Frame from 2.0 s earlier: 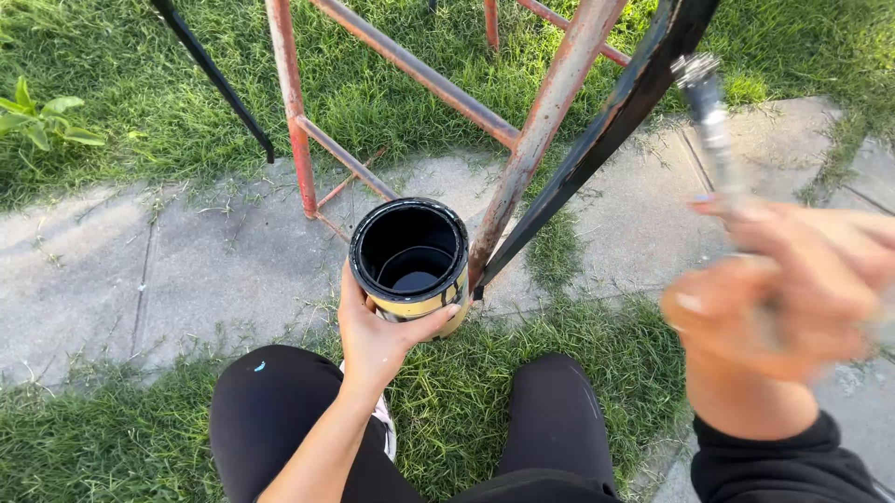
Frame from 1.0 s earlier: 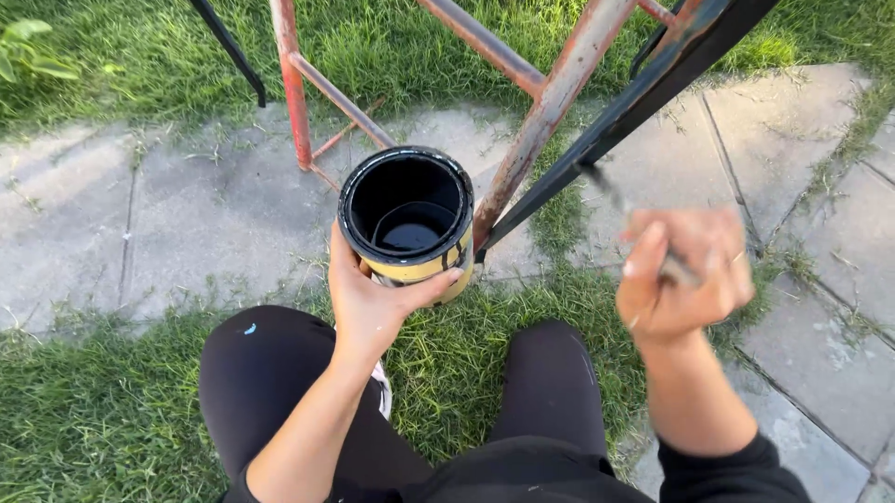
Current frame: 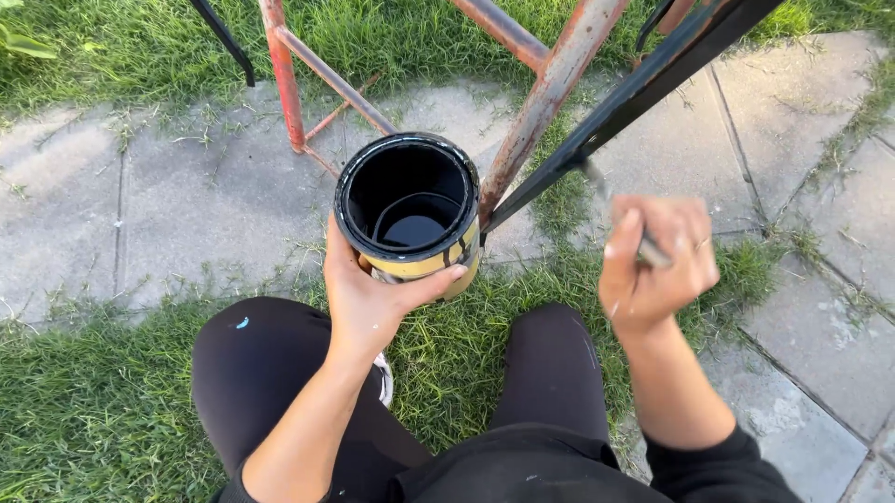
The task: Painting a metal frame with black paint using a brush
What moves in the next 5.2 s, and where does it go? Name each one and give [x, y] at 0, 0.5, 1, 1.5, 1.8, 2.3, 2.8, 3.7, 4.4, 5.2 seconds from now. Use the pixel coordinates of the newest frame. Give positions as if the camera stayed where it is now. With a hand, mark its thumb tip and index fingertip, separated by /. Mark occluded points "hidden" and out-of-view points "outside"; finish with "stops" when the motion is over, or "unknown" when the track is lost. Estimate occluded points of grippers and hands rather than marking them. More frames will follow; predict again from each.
yellow can of black paint: [410, 214] [407, 219] [404, 217] [403, 217] [405, 219] [408, 219] [406, 218] [530, 297] [537, 305] [528, 306]
small wooden-handled paintbrush: [620, 212] [606, 202] [590, 213] [578, 228] [627, 257] [537, 255] [595, 235] [705, 359] [597, 327] [601, 318]
left hand: [454, 272]/[372, 188] [454, 274]/[379, 205] [448, 278]/[373, 195] [448, 277]/[368, 193] [449, 286]/[368, 196] [451, 282]/[373, 198] [449, 282]/[368, 196] [528, 362]/[487, 245] [544, 361]/[489, 253] [537, 352]/[497, 260]
right hand: [636, 210]/[618, 202] [596, 267]/[607, 229] [580, 262]/[584, 230] [585, 227]/[571, 218] [636, 309]/[626, 275] [539, 266]/[533, 251] [593, 277]/[588, 257] [750, 375]/[727, 368] [583, 331]/[594, 321] [598, 320]/[602, 312]

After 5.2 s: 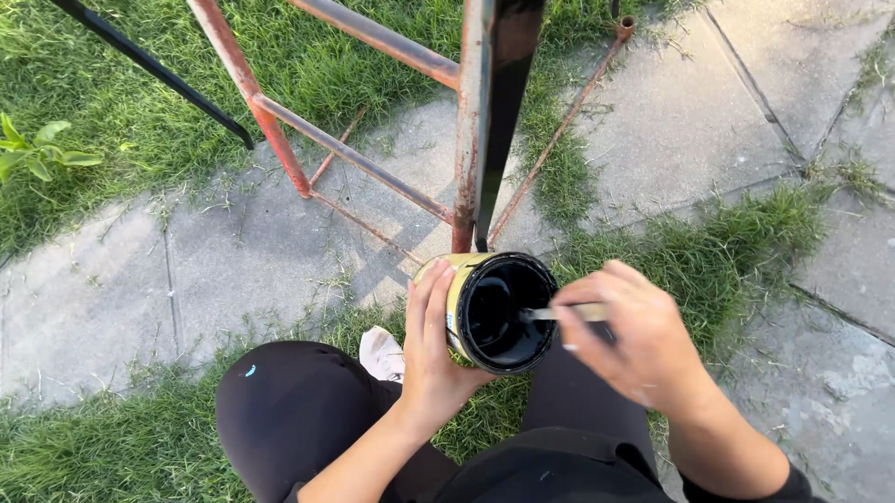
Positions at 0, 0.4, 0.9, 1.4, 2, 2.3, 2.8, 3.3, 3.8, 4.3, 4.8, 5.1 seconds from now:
yellow can of black paint: [495, 312] [500, 305] [495, 298] [418, 285] [256, 270] [244, 256] [265, 243] [271, 246] [280, 250] [289, 255] [284, 266] [287, 267]
small wooden-handled paintbrush: [559, 313] [571, 289] [579, 275] [605, 195] outside [649, 6] [611, 23] [622, 50] [622, 26] [585, 59] [586, 107] [579, 122]
left hand: [518, 354]/[450, 274] [512, 362]/[445, 270] [510, 354]/[441, 261] [462, 326]/[377, 268] [304, 295]/[232, 274] [284, 271]/[209, 262] [309, 260]/[236, 246] [309, 261]/[240, 246] [316, 262]/[255, 246] [325, 262]/[266, 241] [317, 272]/[249, 246] [319, 270]/[257, 243]
right hand: [556, 316]/[560, 307] [602, 277]/[588, 274] [590, 272]/[587, 267] [653, 177]/[623, 174] outside/[659, 4] [752, 9]/[692, 19] [696, 4]/[639, 33] [686, 31]/[657, 53] [699, 14]/[655, 27] [642, 42]/[619, 55] [639, 82]/[613, 100] [629, 99]/[599, 123]

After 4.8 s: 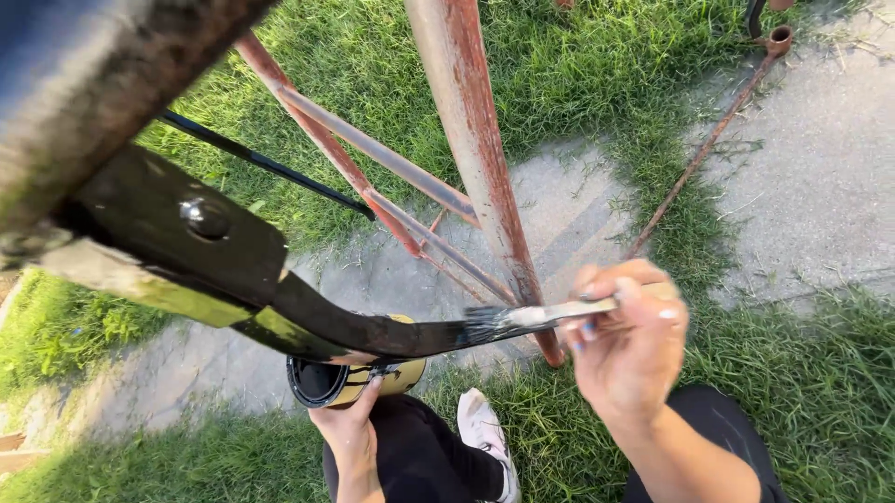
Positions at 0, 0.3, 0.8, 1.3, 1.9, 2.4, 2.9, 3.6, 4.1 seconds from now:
yellow can of black paint: [355, 370] [357, 372] [357, 377] [355, 379] [360, 378] [356, 381] [350, 382] [353, 388] [343, 398]
small wooden-handled paintbrush: [559, 312] [556, 323] [619, 296] [562, 310] [544, 314] [547, 323] [573, 324] [556, 329] [577, 321]
left hand: [381, 377]/[331, 352] [382, 375]/[335, 351] [381, 383]/[327, 353] [378, 396]/[328, 360] [380, 391]/[325, 360] [378, 399]/[318, 368] [366, 406]/[313, 380] [365, 408]/[311, 377] [354, 416]/[305, 390]
right hand: [623, 286]/[594, 302] [615, 299]/[581, 323] [664, 263]/[648, 273] [592, 286]/[589, 299] [587, 293]/[582, 306] [585, 306]/[576, 312] [603, 315]/[597, 318] [594, 317]/[583, 319] [585, 303]/[580, 314]

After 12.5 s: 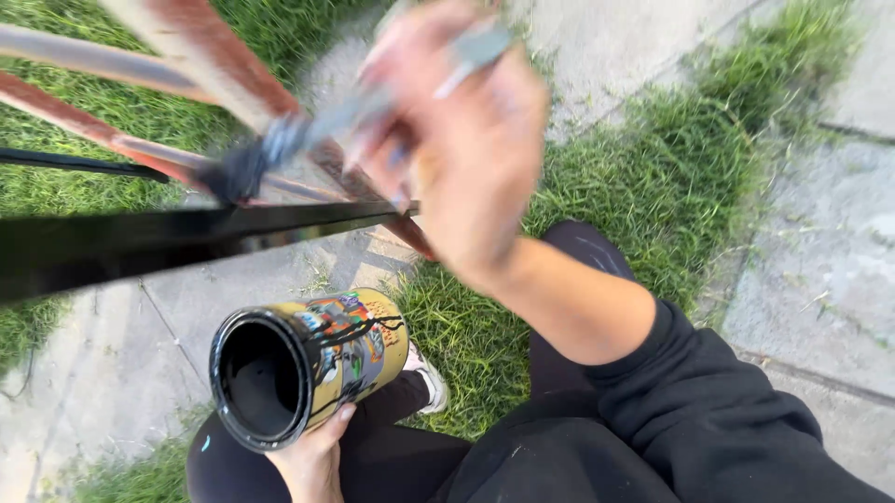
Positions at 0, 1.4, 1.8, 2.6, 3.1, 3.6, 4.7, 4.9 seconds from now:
yellow can of black paint: hidden [405, 383] [278, 426] [168, 397] [152, 378] [206, 340] [269, 315] [278, 306]
small wooden-handled paintbrush: [350, 115] [407, 437] [369, 332] [153, 471] [215, 386] [279, 316] [187, 502] outside
right hand: [422, 53]/[412, 75] [390, 447]/[399, 436] [358, 290]/[374, 294] [146, 462]/[154, 454] [206, 381]/[214, 366] [283, 312]/[288, 308] outside outside

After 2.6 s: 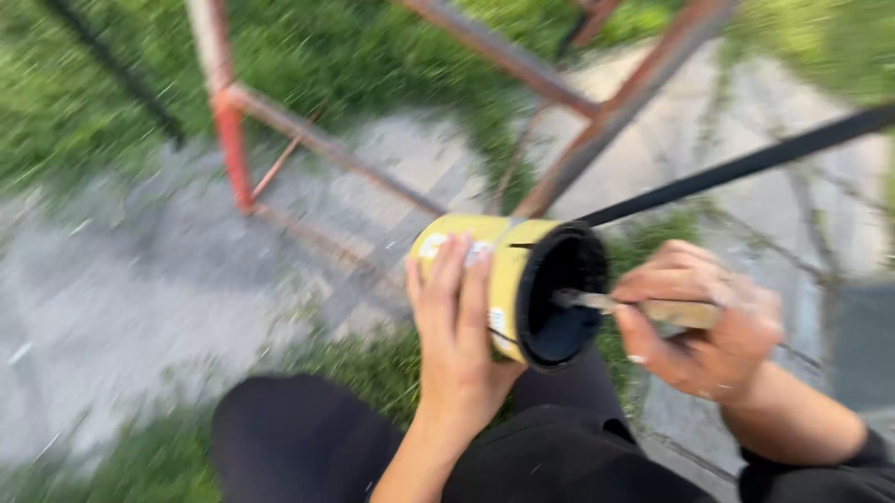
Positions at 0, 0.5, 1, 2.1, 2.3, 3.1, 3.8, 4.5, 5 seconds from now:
yellow can of black paint: [510, 289] [486, 272] [473, 267] [527, 263] [524, 260] [512, 243] [505, 243] stops
small wooden-handled paintbrush: [636, 306] [598, 277] [586, 254] [758, 295] outside outside outside [834, 281] [890, 200]
left hand: [537, 323]/[484, 255] [490, 298]/[461, 256] [507, 309]/[422, 232] [545, 308]/[473, 217] [539, 305]/[471, 214] [526, 290]/[459, 201] [519, 296]/[450, 204] stops
right hand: [618, 302]/[631, 294] [585, 273]/[590, 264] [610, 247]/[614, 245] [726, 386]/[763, 359] [841, 326]/outside [816, 228]/outside [811, 257]/outside [890, 308]/outside [809, 256]/[876, 241]

